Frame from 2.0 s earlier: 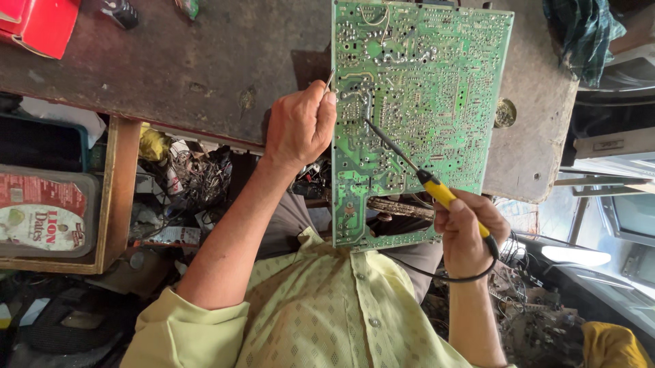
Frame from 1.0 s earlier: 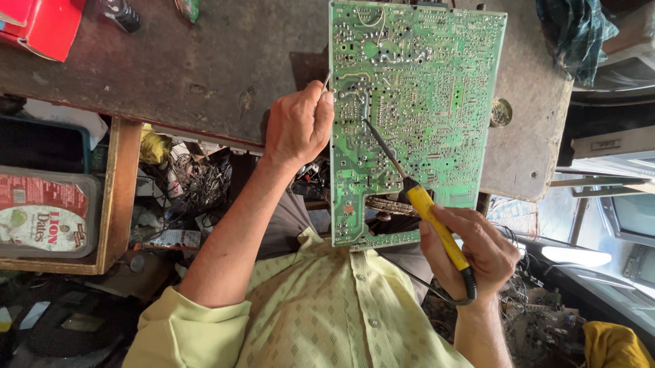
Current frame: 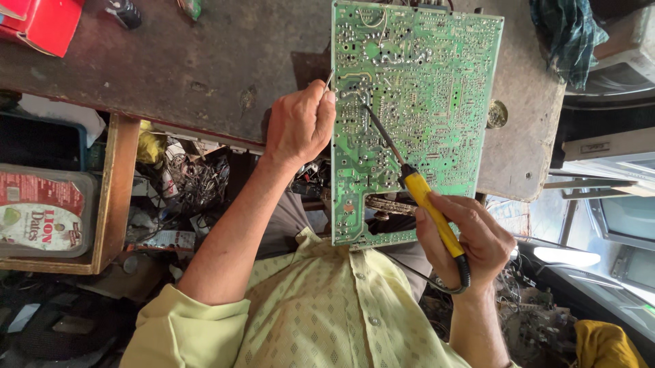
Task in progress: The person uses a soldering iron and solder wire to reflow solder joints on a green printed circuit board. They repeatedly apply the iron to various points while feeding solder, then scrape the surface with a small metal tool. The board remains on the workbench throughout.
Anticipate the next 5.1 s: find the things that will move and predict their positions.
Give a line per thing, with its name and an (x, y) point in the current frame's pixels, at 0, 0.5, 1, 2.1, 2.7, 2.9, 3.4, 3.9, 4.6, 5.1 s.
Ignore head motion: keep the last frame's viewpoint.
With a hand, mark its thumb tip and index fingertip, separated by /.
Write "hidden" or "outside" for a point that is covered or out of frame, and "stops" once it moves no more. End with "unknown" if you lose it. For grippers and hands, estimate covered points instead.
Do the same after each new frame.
yellow-handled soldering iron: (418, 186) (417, 194) (416, 200) (438, 234) (433, 239) (427, 196) (413, 169) (414, 175) stops
thin metal tool with yellow grip: (324, 93) (324, 93) (325, 92) (314, 80) (291, 62) (291, 63) (298, 73) (307, 80) stops
left hand: (329, 91)/(321, 104) (329, 90)/(321, 107) (329, 90)/(320, 105) (322, 78)/(312, 92) (305, 57)/(296, 75) (303, 60)/(295, 74) (316, 74)/(313, 68) (323, 81)/(317, 71) stops
right hand: (424, 210)/(437, 194) (423, 217)/(436, 203) (425, 224)/(436, 208) (452, 255)/(467, 246) (445, 259)/(459, 250) (447, 213)/(445, 206) (434, 184)/(431, 176) (435, 194)/(434, 187) (437, 188)/(432, 184) (440, 187)/(437, 181)

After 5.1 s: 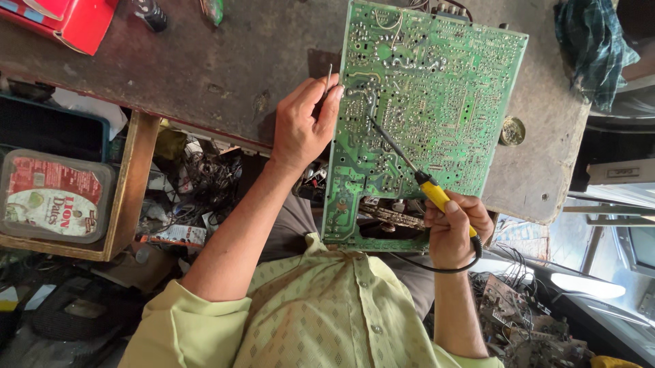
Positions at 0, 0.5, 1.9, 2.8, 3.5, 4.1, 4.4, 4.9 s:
yellow-handled soldering iron: (430, 188) (429, 189) (551, 296) hidden hidden hidden hidden hidden
thin metal tool with yellow grip: (326, 88) (326, 88) (309, 54) (291, 78) (291, 78) (291, 78) (291, 78) (283, 65)
left hand: (339, 89)/(336, 78) (339, 89)/(336, 79) (323, 36)/(309, 46) (249, 51)/(240, 55) (254, 59)/(239, 61) (275, 68)/(264, 68) (297, 171)/(287, 152) (276, 63)/(271, 39)
right hand: (454, 203)/(450, 197) (453, 203)/(449, 199) (528, 311)/(550, 309) (367, 191)/(367, 189) (372, 205)/(376, 204) (431, 279)/(439, 269) (433, 248)/(442, 236) (399, 261)/(408, 239)

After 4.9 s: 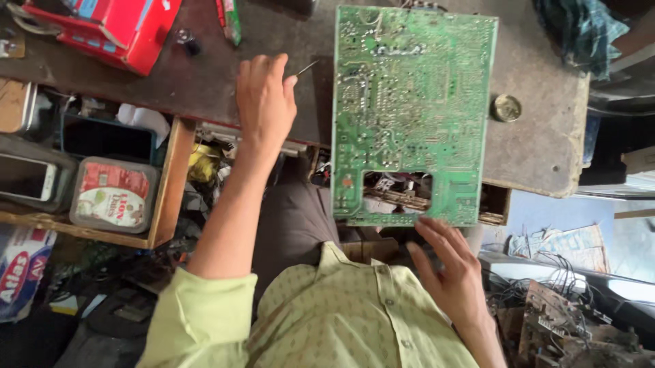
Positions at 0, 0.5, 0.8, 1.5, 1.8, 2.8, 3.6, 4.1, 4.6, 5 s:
thin metal tool with yellow grip: (293, 78) (411, 153) (429, 163) (454, 114) (441, 105) (502, 111) (443, 102) (435, 108) stops
left hand: (288, 78)/(283, 59) (402, 158)/(398, 153) (420, 179)/(426, 164) (423, 143)/(415, 103) (419, 143)/(416, 105) (433, 147)/(420, 101) (423, 153)/(417, 108) stops
right hand: (413, 246)/(420, 223) (440, 205)/(439, 180) (432, 162)/(424, 153) (448, 111)/(447, 99) (431, 100)/(437, 90) (489, 111)/(516, 91) (437, 99)/(443, 86) (431, 106)/(433, 102) stops

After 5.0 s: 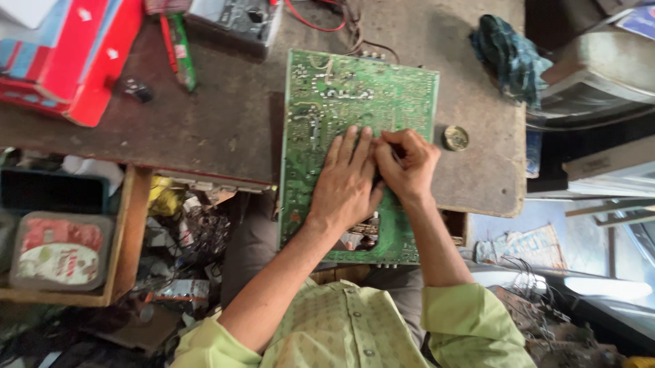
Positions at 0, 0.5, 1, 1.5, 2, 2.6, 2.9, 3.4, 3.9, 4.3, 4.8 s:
thin metal tool with yellow grip: (386, 144) (388, 145) (387, 144) (390, 147) (395, 125) (391, 122) (388, 129) (387, 119) (392, 120) (388, 118) (386, 120)
right hand: (383, 138)/(385, 135) (383, 137)/(385, 134) (381, 135)/(383, 133) (386, 136)/(387, 137) (391, 118)/(394, 117) (392, 116)/(393, 119) (390, 124)/(391, 129) (386, 117)/(384, 116) stops

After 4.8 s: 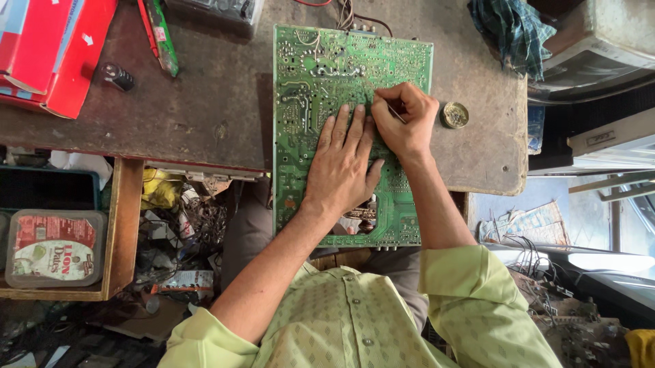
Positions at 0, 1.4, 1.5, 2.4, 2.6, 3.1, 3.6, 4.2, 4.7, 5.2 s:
thin metal tool with yellow grip: (382, 99) (386, 102) (387, 98) (392, 88) (368, 80) (350, 59) (369, 81) (352, 86) (359, 85) (350, 92)
left hand: (380, 161)/(367, 116) (379, 162)/(367, 117) (378, 162)/(366, 117) (382, 159)/(368, 116) (384, 159)/(370, 117) (392, 162)/(380, 127) (393, 156)/(379, 121) (388, 163)/(380, 135) (391, 156)/(380, 123) (394, 155)/(383, 128)
right hand: (378, 94)/(380, 94) (380, 92)/(383, 95) (382, 88)/(386, 89) (385, 81)/(387, 76) (363, 78)/(366, 75) (348, 57)/(351, 55) (366, 82)/(368, 74) (349, 82)/(347, 79) (356, 76)/(356, 73) (346, 89)/(343, 87)

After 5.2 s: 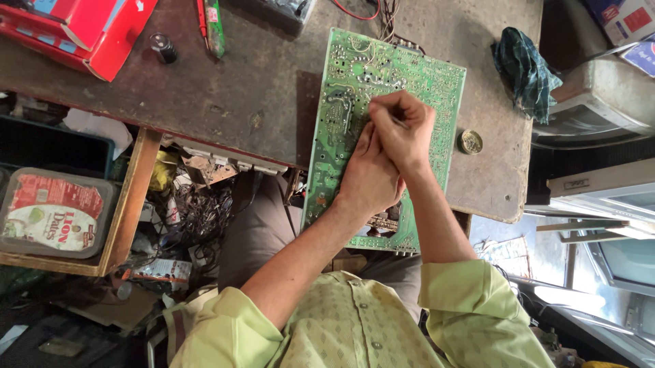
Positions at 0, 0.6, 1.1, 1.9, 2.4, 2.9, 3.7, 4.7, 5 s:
yellow-handled soldering iron: hidden hidden hidden hidden hidden hidden hidden (516, 275) (556, 280)
thin metal tool with yellow grip: (379, 106) (378, 99) (368, 114) (393, 229) (255, 154) (275, 143) (192, 241) (268, 247) (250, 251)
left hand: (405, 172)/(397, 145) (404, 170)/(396, 135) (406, 168)/(398, 133) (391, 241)/(390, 225) (257, 156)/(257, 156) (269, 152)/(276, 138) (191, 240)/(199, 228) (274, 260)/(287, 243) (260, 262)/(273, 244)
right hand: (376, 102)/(372, 100) (379, 94)/(375, 94) (361, 108)/(361, 104) (394, 245)/(400, 238) (330, 288)/(333, 274) (355, 237)/(366, 217) (336, 194)/(344, 189) (502, 284)/(494, 271) (565, 285)/(555, 273)

